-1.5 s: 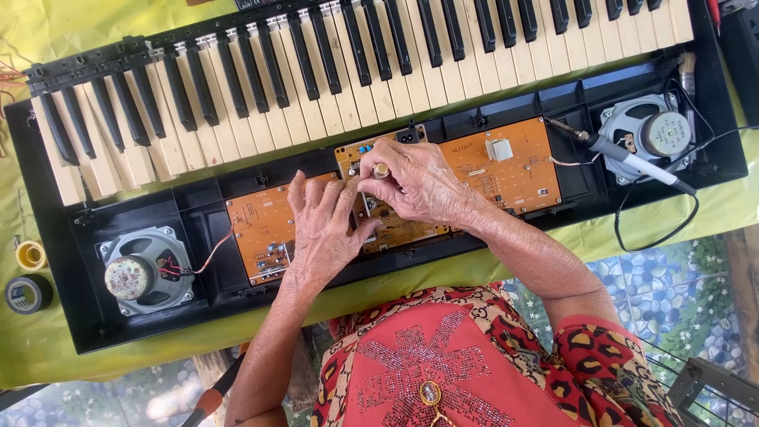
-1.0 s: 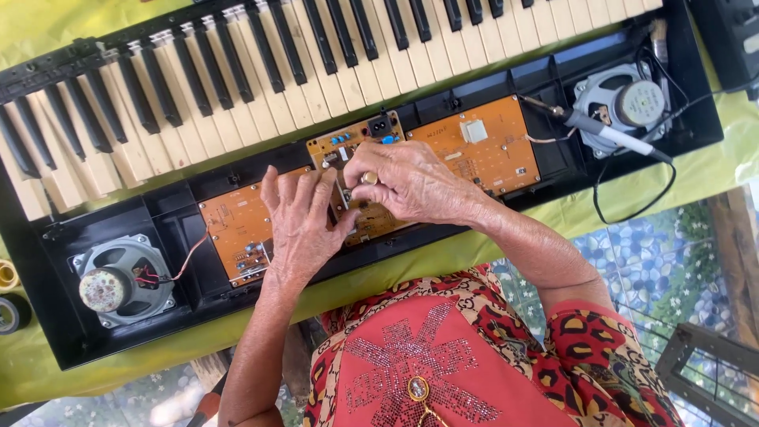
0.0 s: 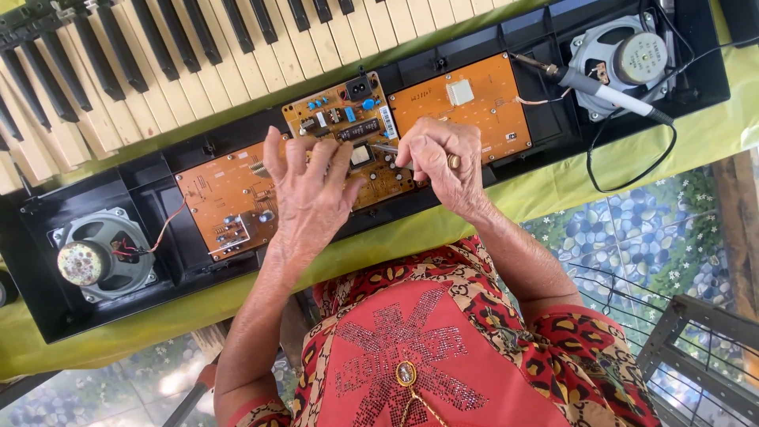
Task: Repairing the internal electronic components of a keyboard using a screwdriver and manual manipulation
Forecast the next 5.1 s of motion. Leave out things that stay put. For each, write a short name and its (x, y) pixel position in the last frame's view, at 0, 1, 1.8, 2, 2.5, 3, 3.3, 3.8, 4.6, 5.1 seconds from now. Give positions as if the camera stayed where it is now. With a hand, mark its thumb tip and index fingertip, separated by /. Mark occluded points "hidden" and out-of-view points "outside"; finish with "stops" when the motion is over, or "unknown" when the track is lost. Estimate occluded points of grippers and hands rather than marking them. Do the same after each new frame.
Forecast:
small screwdriver with clear handle and brass cap: (417, 154) (415, 143) (418, 127) (416, 133) (437, 125) (432, 123) (435, 129) (435, 131) (411, 113) (409, 91)
left hand: (357, 172)/(346, 148) (357, 166)/(348, 146) (364, 160)/(352, 125) (361, 155)/(350, 124) (360, 164)/(350, 122) (359, 154)/(358, 123) stops
right hand: (410, 134)/(403, 168) (402, 121)/(394, 158) (406, 108)/(397, 136) (405, 116)/(396, 142) (437, 107)/(421, 138) (429, 103)/(415, 136) (423, 105)/(409, 136) (420, 110)/(408, 138) (375, 102)/(379, 117) (403, 72)/(397, 117)

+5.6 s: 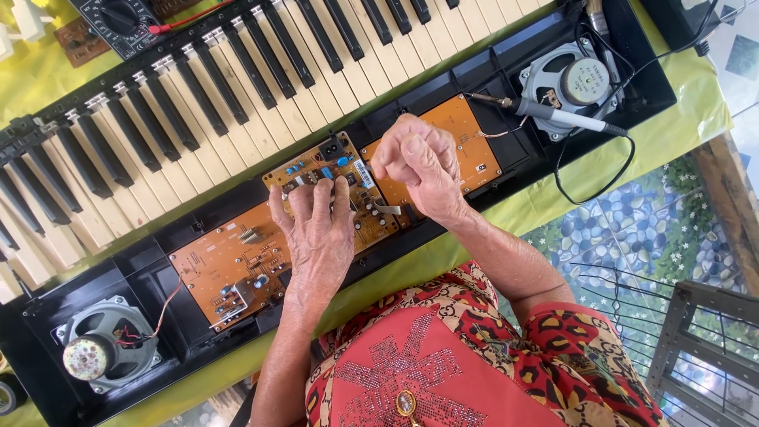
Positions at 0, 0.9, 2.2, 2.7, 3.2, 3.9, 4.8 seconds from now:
small screwdriver with clear handle and brass cap: (391, 164) (366, 171) (366, 202) (376, 207) (393, 198) (395, 204) (387, 207)
left hand: (343, 211)/(338, 184) (347, 212)/(342, 186) (345, 210)/(342, 200) (361, 218)/(351, 207) (392, 245)/(368, 216) (391, 250)/(358, 229) (384, 254)/(351, 234)
right hand: (405, 135)/(378, 159) (370, 153)/(347, 166) (357, 194)/(335, 203) (369, 198)/(350, 209) (399, 181)/(375, 187) (418, 180)/(413, 188) (411, 183)/(405, 187)

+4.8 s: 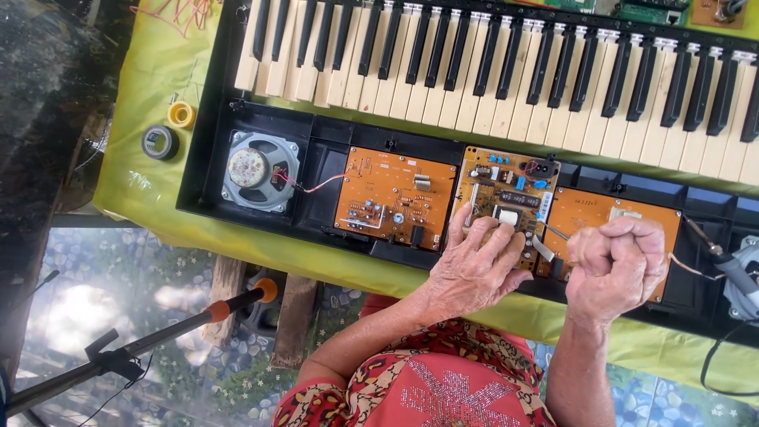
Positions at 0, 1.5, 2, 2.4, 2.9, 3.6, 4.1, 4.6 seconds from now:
small screwdriver with clear handle and brass cap: (572, 240) (568, 232) (584, 193) (592, 188) (597, 188) (653, 136) (624, 140) (618, 142)
left hand: (535, 272)/(518, 236) (537, 273)/(525, 240) (566, 247)/(565, 215) (577, 215)/(563, 207) (558, 218)/(555, 215) (547, 159)/(561, 154) (519, 163)/(540, 161) (537, 167)/(541, 162)
right hand: (613, 238)/(611, 236) (586, 225)/(570, 226) (599, 169)/(581, 176) (601, 170)/(584, 175) (587, 219)/(567, 192) (643, 126)/(643, 121) (605, 136)/(622, 114) (598, 139)/(611, 123)

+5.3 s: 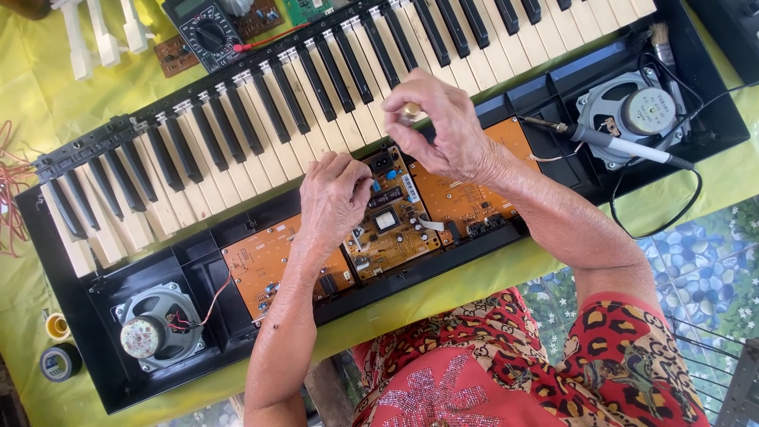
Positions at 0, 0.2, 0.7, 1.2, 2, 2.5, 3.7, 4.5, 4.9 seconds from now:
small screwdriver with clear handle and brass cap: (407, 120) (392, 134) (390, 161) (391, 156) (378, 169) (387, 153) (382, 170) (380, 159) (381, 164)
right hand: (393, 119)/(390, 108) (395, 125)/(380, 125) (385, 174)/(391, 157) (389, 168)/(378, 146) (361, 162)/(371, 161) (371, 155)/(389, 161) (380, 168)/(378, 158) (361, 154)/(372, 155) (375, 159)/(380, 160)

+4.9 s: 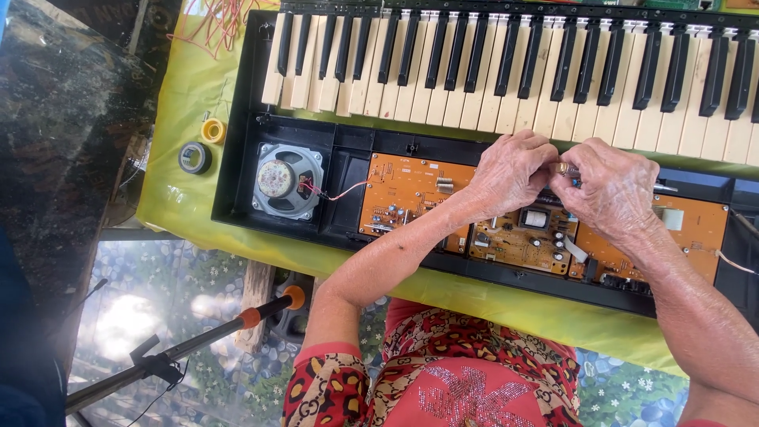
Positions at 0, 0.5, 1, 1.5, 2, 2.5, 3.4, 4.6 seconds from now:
left hand: (539, 170)/(548, 166) (542, 166)/(549, 167) (538, 160)/(544, 168) (538, 160)/(543, 164) (537, 161)/(543, 168) (549, 155)/(543, 169) (553, 167)/(552, 164) (549, 166)/(547, 166)

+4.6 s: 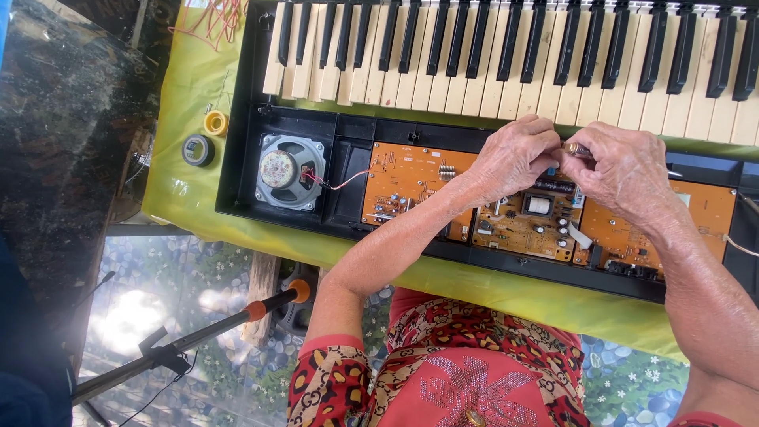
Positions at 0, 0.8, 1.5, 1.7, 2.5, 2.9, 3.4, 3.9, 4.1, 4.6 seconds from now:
small screwdriver with clear handle and brass cap: (576, 151) (557, 169) (554, 166) (552, 169) (570, 160) (572, 158) (571, 157) (575, 155) stops
left hand: (550, 153)/(548, 153) (542, 151)/(546, 156) (544, 154)/(552, 153) (542, 152)/(559, 151) (549, 152)/(550, 157) (551, 151)/(552, 158) (553, 141)/(552, 147) (558, 145)/(554, 145) (560, 139)/(557, 145) (555, 151)/(559, 145)
right hand: (563, 145)/(572, 153) (567, 160)/(565, 152) (573, 145)/(567, 153) (585, 145)/(567, 157) (563, 160)/(575, 147) (554, 159)/(584, 154) (571, 144)/(583, 153) (580, 146)/(570, 146) (572, 139)/(574, 153) (572, 149)/(583, 164)

